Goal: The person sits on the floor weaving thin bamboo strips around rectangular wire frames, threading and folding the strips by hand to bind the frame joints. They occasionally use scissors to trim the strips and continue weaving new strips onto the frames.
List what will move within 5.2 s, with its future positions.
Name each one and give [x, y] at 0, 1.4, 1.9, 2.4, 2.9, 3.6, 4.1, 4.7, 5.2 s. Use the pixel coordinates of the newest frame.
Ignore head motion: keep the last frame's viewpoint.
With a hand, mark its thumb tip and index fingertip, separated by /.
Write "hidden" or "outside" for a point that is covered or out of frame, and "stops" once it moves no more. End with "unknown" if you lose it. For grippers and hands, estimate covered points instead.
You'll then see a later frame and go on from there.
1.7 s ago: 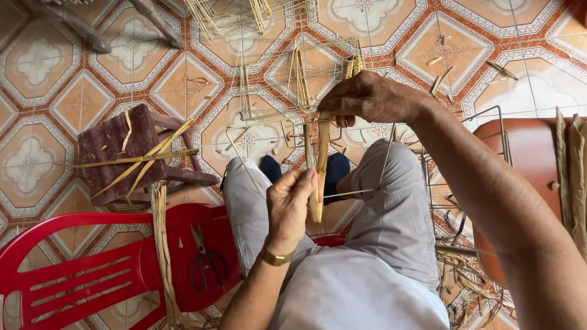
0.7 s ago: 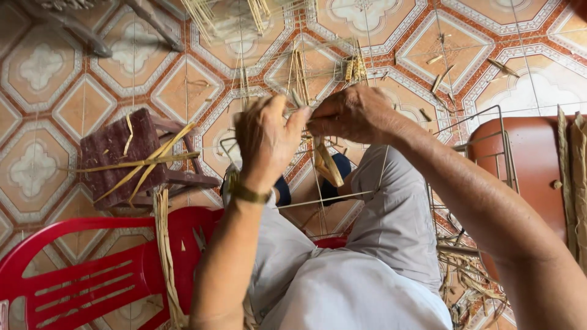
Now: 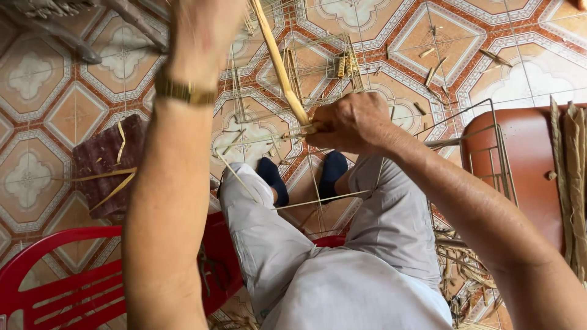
pale yellow weaving strip: [278, 64] [244, 123] [270, 89] [290, 136] [294, 142] [299, 139] [320, 162] [316, 161] [324, 178]
left hand: [292, 26]/[265, 51] [260, 150]/[231, 113] [276, 126]/[233, 101] [282, 164]/[265, 150] [294, 120]/[311, 120] [293, 141]/[291, 146] [297, 165]/[293, 170] [320, 151]/[318, 140] [322, 178]/[329, 176]
right hand: [310, 143]/[328, 134] [309, 132]/[308, 119] [309, 130]/[311, 117] [311, 131]/[312, 121] [310, 130]/[310, 121] [308, 116]/[312, 127] [307, 123]/[312, 127] [321, 92]/[312, 116] [316, 94]/[312, 121]

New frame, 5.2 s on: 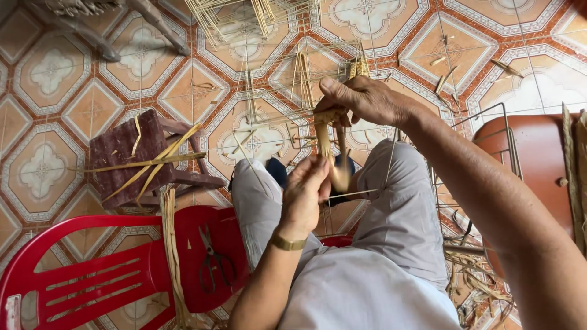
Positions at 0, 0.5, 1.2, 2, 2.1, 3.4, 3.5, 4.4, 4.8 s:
pale yellow weaving strip: [330, 165] [329, 182] [320, 176] [307, 124] [318, 167] [300, 50] [310, 45] [289, 189] [264, 127]
rectangular wire frame: [317, 158] [313, 161] [313, 159] [315, 159] [316, 161] [307, 152] [307, 152] [317, 154] [315, 157]
left hand: [328, 166]/[335, 164] [344, 209]/[351, 186] [310, 190]/[318, 185] [322, 136]/[308, 147] [315, 132]/[294, 130] [309, 66]/[305, 76] [315, 65]/[311, 72] [281, 212]/[282, 182] [272, 180]/[276, 177]
right hand: [326, 82]/[320, 112] [325, 81]/[318, 113] [322, 82]/[316, 114] [312, 126]/[317, 125] [313, 129]/[315, 125] [308, 127]/[319, 124] [309, 125]/[318, 123] [357, 56]/[332, 70] [318, 124]/[312, 111]

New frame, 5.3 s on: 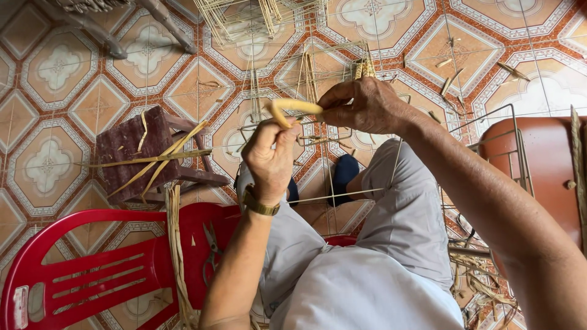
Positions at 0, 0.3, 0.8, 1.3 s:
pale yellow weaving strip: [280, 107] [296, 121] [300, 131] [313, 132]
left hand: [295, 124]/[290, 122] [307, 134]/[299, 130] [296, 120]/[301, 116] [310, 137]/[307, 142]
right hand: [324, 121]/[319, 108] [319, 132]/[309, 112] [323, 130]/[307, 113] [316, 116]/[314, 117]

